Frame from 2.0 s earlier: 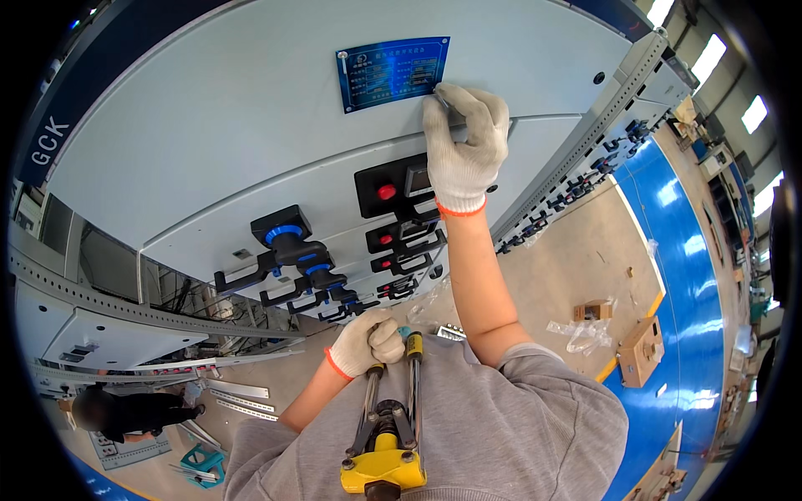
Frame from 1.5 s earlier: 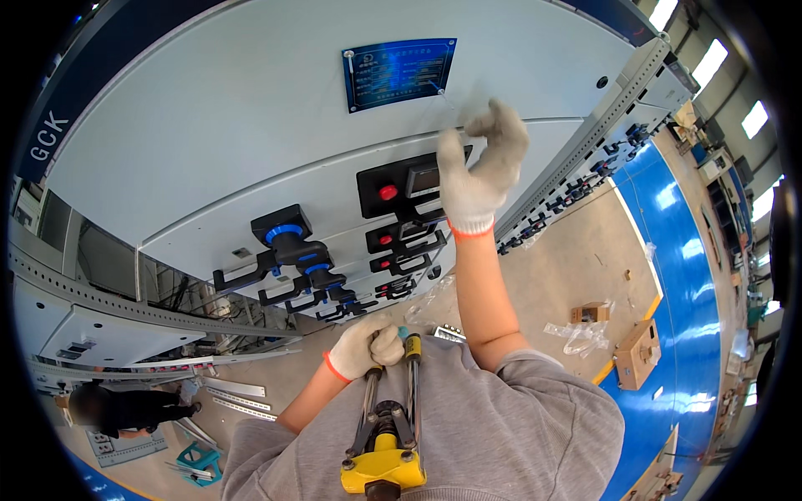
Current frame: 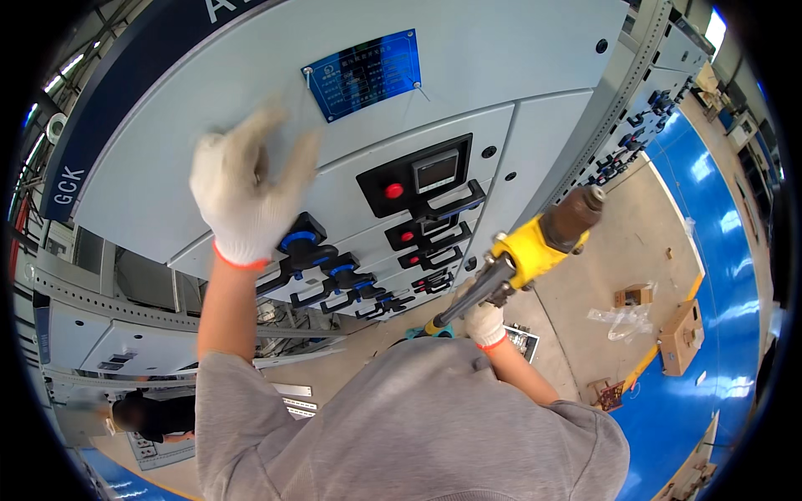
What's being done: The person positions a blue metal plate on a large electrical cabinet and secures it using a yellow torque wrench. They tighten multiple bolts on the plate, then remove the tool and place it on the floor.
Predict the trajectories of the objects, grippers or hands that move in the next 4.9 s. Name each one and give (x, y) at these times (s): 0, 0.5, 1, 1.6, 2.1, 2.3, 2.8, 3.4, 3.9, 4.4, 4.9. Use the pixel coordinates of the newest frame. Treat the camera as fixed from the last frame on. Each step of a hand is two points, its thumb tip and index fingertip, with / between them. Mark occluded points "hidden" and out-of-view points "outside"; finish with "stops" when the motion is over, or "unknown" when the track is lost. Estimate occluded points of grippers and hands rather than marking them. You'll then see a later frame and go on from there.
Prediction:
yellow two-handled rivet gun: (516, 261) (462, 216) (435, 237) (389, 192) (386, 182) (384, 180) (379, 169) (357, 153) (331, 113) (308, 99) (322, 113)
left hand: (311, 149)/(287, 117) (427, 321)/(408, 327) (255, 348)/(238, 347) (237, 354)/(219, 354) (231, 349)/(214, 346) (233, 347)/(213, 348) (213, 354)/(194, 355) (183, 372)/(161, 371) (149, 395)/(132, 371) (92, 426)/(105, 423) unknown
right hand: (454, 292)/(461, 301) (475, 282)/(482, 287) (619, 243)/(637, 237) (621, 223)/(631, 215) (617, 214)/(629, 206) (618, 214)/(630, 205) (638, 220)/(649, 210) (678, 221)/(689, 210) (702, 153)/(718, 144) (768, 170)/(765, 163) unknown

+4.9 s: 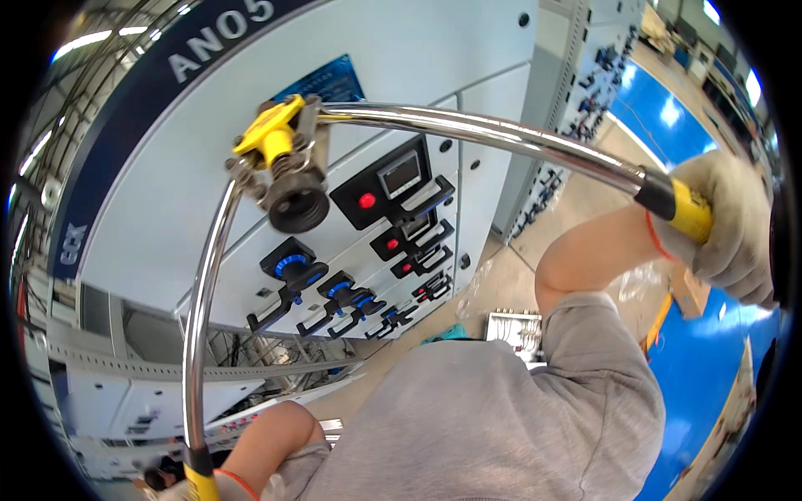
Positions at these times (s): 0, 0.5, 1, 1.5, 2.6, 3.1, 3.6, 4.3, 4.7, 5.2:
yellow two-handled rivet gun: (276, 144) (207, 204) (263, 257) (221, 184) (274, 266) (274, 207) (495, 121) (649, 175) (611, 192) (552, 194)
right hand: (757, 285)/(731, 267) (695, 370)/(697, 348) (552, 486)/(564, 468) (674, 74)/(660, 102) (514, 462)/(524, 438) (723, 316)/(698, 319) (540, 334)/(527, 303) (683, 288)/(691, 283) (663, 288)/(670, 287) (630, 315)/(638, 316)

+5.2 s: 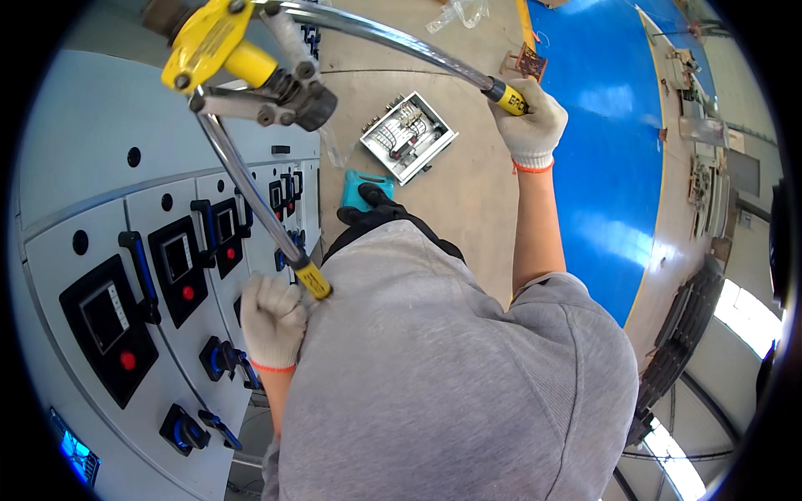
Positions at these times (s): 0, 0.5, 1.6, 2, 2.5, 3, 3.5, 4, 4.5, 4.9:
yellow two-handled rivet gun: (238, 60) (253, 136) (190, 316) (280, 348) (305, 334) (284, 297) (268, 323) (238, 255) (180, 242) (140, 258)
left hand: (255, 277)/(259, 304) (292, 222)/(300, 241) (295, 290)/(289, 288) (314, 319)/(318, 319) (310, 321)/(302, 318) (298, 310)/(277, 302) (284, 315)/(281, 315) (274, 319)/(282, 338) (258, 372)/(260, 388) (259, 373)/(264, 386)
right hand: (492, 92)/(506, 88) (482, 146)/(495, 144) (335, 276)/(325, 263) (109, 290)/(75, 290) (56, 343)/(52, 368) (62, 346)/(50, 363) (247, 314)/(237, 297) (312, 270)/(305, 258) (354, 73)/(364, 51) (321, 58)/(330, 30)

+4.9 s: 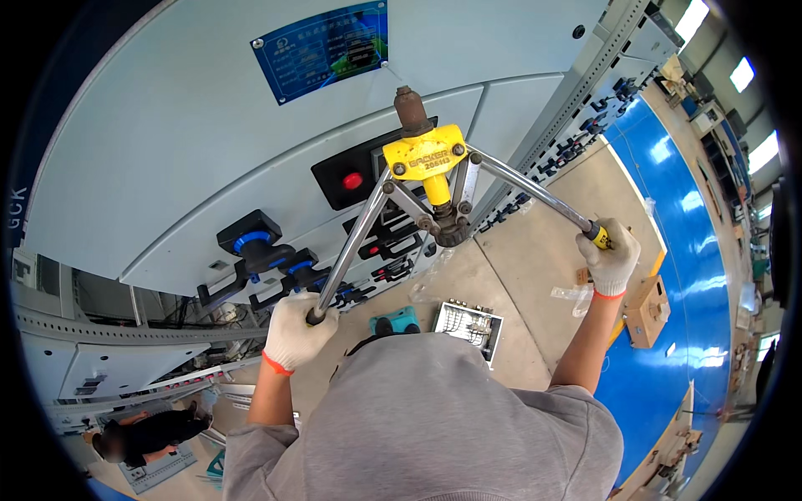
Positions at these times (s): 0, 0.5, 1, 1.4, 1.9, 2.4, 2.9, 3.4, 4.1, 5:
yellow two-handled rivet gun: (431, 173) (434, 161) (448, 161) (444, 139) (454, 135) (472, 137) (496, 140) (512, 153) (474, 115) (451, 121)
left hand: (332, 312)/(314, 323) (337, 312)/(319, 322) (338, 364)/(322, 370) (305, 450)/(289, 449) (332, 408)/(317, 409) (333, 392)/(317, 390) (338, 410)/(322, 406) (327, 399)/(315, 396) (301, 421)/(286, 427) (220, 420)/(230, 404)
right hand: (584, 235)/(598, 231) (585, 231)/(598, 226) (634, 242)/(650, 230) (732, 207)/(737, 197) (725, 175)/(706, 168) (700, 114)/(698, 119) (734, 105)/(721, 108) unknown

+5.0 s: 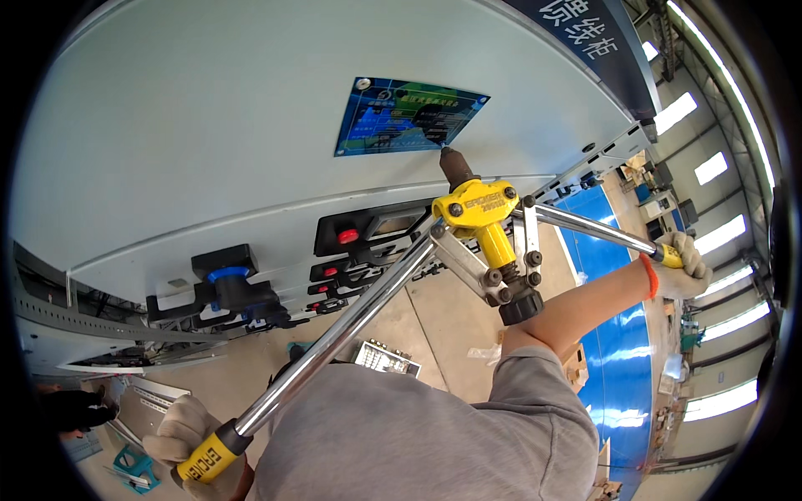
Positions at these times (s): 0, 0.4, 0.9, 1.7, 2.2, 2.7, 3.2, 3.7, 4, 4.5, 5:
yellow two-handled rivet gun: (486, 228) (479, 235) (486, 266) (490, 234) (473, 241) (492, 231) (485, 235) (486, 230) (496, 242) (496, 228) (578, 397)
left hand: (194, 475)/(196, 454) (161, 460)/(174, 462) (147, 425)/(165, 419) (147, 485)/(157, 464) (114, 448)/(123, 447) (148, 452)/(148, 461) (125, 449)/(127, 455) (182, 483)/(182, 492) (176, 478)/(180, 482) outside unknown
right hand: (709, 266)/(691, 275) (688, 273)/(666, 287) (696, 296)/(675, 310) (684, 287)/(675, 269) (671, 295)/(659, 283) (662, 275)/(649, 269) (651, 265)/(642, 271) (662, 262)/(645, 247) (678, 265)/(659, 252) (699, 276)/(687, 288) (679, 442)/(655, 436)

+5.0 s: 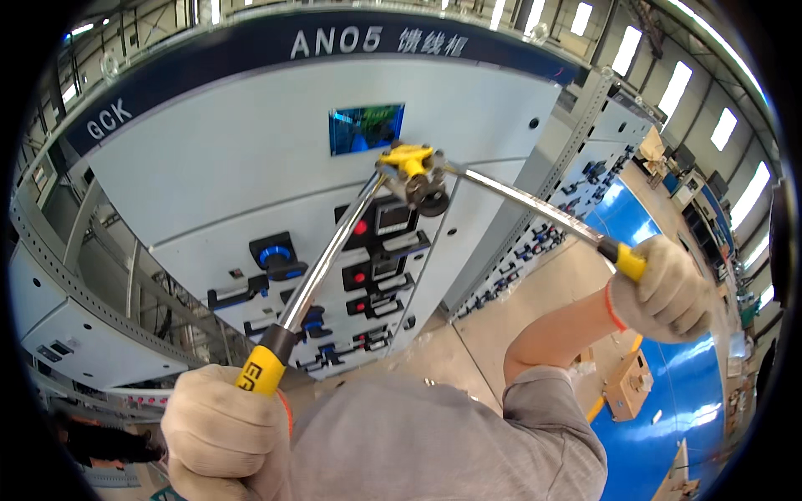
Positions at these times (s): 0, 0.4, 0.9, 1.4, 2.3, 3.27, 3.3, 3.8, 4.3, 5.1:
yellow two-handled rivet gun: (411, 169) (434, 195) (421, 169) (421, 181) (550, 233) (224, 276) (211, 286) (229, 317) (425, 289) (410, 353)
left hand: (282, 496)/(259, 486) (429, 499)/(453, 479) (136, 342)/(147, 352) (316, 487)/(301, 475) (501, 467)/(493, 449) (108, 415)/(120, 430) (113, 424)/(124, 438) (151, 440)/(149, 440) (301, 377)/(297, 379) (344, 314)/(340, 311)
right hand: (700, 317)/(670, 326) outside/(496, 481) (653, 212)/(638, 232) (659, 364)/(627, 373) (536, 428)/(534, 428) (344, 259)/(337, 259) (332, 262)/(325, 262) (320, 294)/(310, 296) (417, 330)/(397, 307) (434, 355)/(445, 348)

